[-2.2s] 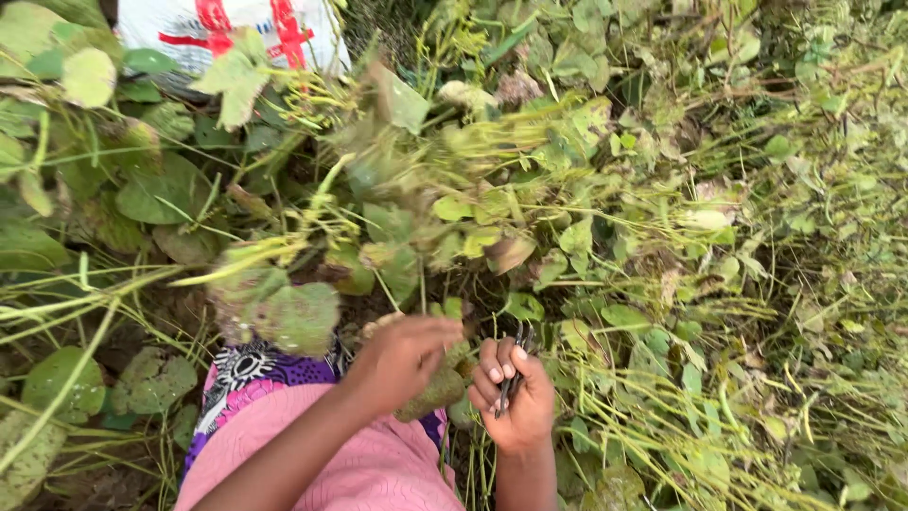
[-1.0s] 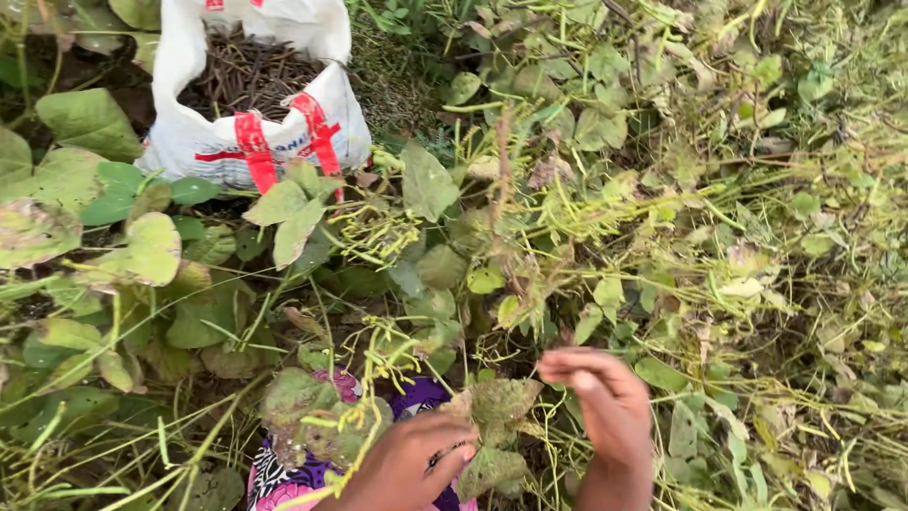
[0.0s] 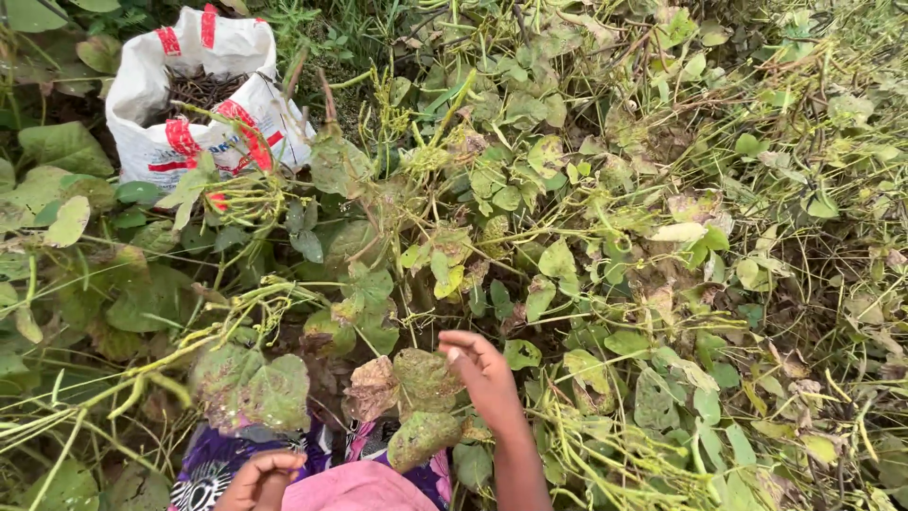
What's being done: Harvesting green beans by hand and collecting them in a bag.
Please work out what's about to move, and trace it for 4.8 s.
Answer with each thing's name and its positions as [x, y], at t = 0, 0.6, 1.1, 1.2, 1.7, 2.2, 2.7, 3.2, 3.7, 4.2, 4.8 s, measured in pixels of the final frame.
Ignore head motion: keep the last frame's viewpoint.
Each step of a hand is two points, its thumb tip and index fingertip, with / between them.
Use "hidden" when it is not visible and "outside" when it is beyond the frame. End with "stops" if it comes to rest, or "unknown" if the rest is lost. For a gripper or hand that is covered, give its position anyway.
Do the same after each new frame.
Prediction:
handful of dark bean pods: hidden hidden hidden hidden hidden hidden hidden [168, 388] [188, 434] [140, 390] outside
left hand: [278, 469]/[289, 458] [171, 394]/[179, 377] [78, 254]/[54, 246] [76, 285]/[42, 276] [168, 354]/[137, 326] [137, 317]/[141, 321] [182, 374]/[161, 362] [168, 409]/[164, 382] [153, 394]/[142, 374] [147, 396]/[140, 375] outside
right hand: [452, 356]/[445, 336] [285, 392]/[278, 382] [201, 246]/[200, 211] [237, 220]/[250, 183] [148, 181]/[141, 143] [159, 333]/[142, 317] [171, 413]/[195, 407] [156, 404]/[153, 371] [156, 432]/[152, 434] [147, 357]/[118, 380] outside

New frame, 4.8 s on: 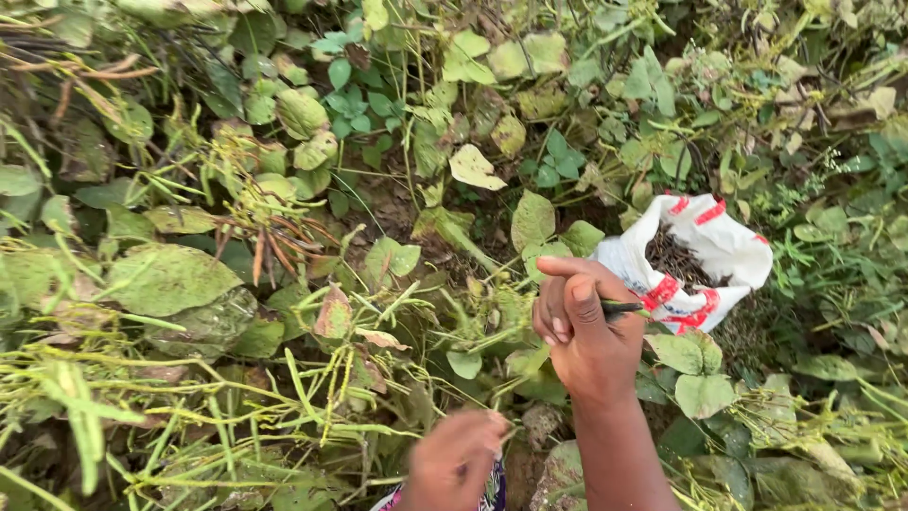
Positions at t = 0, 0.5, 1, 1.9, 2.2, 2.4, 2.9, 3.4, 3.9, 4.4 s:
handful of dark bean pods: [610, 305] [479, 327] [410, 339] [510, 452] [481, 448] [463, 445] [418, 438] [822, 291] hidden hidden
bean stalk with a pod cluster: [267, 227] [302, 212] [384, 322] [369, 420] [364, 427] [356, 427] [352, 436] [303, 411] [374, 354] [381, 373]
left hand: [482, 441]/[485, 426] [317, 271]/[284, 262] [334, 304]/[366, 333] [342, 375]/[326, 372] [343, 382]/[340, 381] [343, 391]/[347, 395] [335, 384]/[342, 387] [307, 367]/[324, 367] [337, 326]/[360, 328] [350, 345]/[372, 347]
right hand: [581, 291]/[545, 270] [288, 228]/[340, 202] [398, 352]/[418, 340] [489, 422]/[488, 438] [391, 436]/[379, 396] [379, 416]/[359, 405] [415, 450]/[429, 442] [842, 260]/[834, 258] [529, 350]/[519, 342] [448, 392]/[441, 390]

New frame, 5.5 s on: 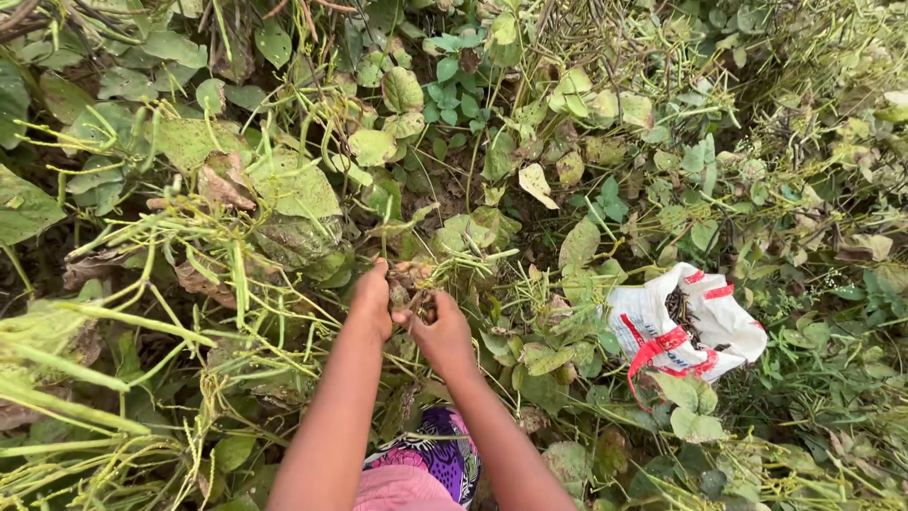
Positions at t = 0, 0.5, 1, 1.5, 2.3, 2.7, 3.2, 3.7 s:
handful of dark bean pods: hidden [444, 324] [516, 421] [441, 329] hidden hidden [470, 306] [414, 300]
bean stalk with a pod cluster: [414, 291] [425, 293] [427, 300] [421, 303] [404, 303] [399, 307] [400, 316] [394, 319]
left hand: [379, 260]/[404, 268] [393, 265]/[419, 273] [396, 274]/[425, 281] [390, 282]/[416, 288] [392, 284]/[404, 294] [391, 286]/[413, 298] [387, 295]/[406, 303] [394, 310]/[406, 322]
right hand: [400, 311]/[425, 304] [431, 326]/[447, 324] [551, 413]/[534, 398] [419, 333]/[427, 346] [407, 338]/[418, 293] [416, 319]/[413, 310] [461, 283]/[450, 278] [390, 316]/[400, 316]

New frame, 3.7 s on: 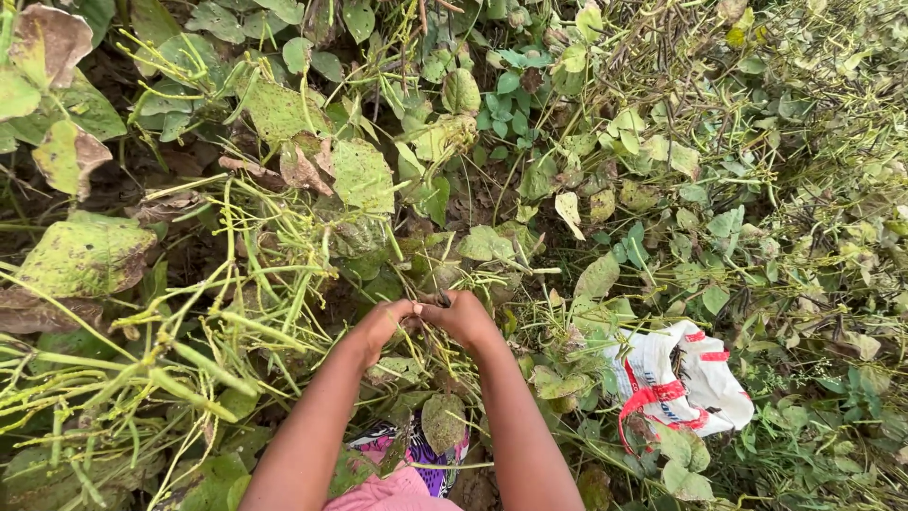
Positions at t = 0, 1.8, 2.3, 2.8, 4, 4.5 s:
handful of dark bean pods: [443, 299] [588, 431] [543, 395] [493, 356] [718, 440] [639, 448]
leafy bean stalk: hidden [443, 170] [437, 229] [426, 269] hidden hidden
left hand: [417, 305]/[424, 319] [443, 179]/[437, 170] [431, 231]/[440, 217] [412, 288]/[444, 257] [413, 442]/[426, 424] [581, 459]/[608, 446]
right hand: [417, 312]/[425, 313] [627, 407]/[597, 423] unknown

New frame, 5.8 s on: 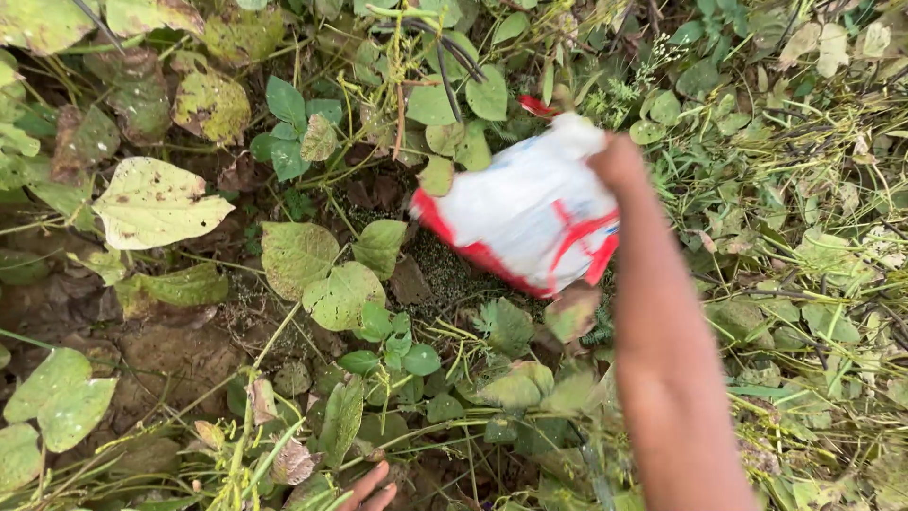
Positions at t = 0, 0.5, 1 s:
white bag with red handles: [522, 206] [553, 143] [509, 207]
left hand: [381, 494]/[384, 465] outside/[422, 501] [394, 431]/[409, 404]
right hand: [587, 159]/[596, 147] [530, 171]/[538, 152] [476, 406]/[492, 367]

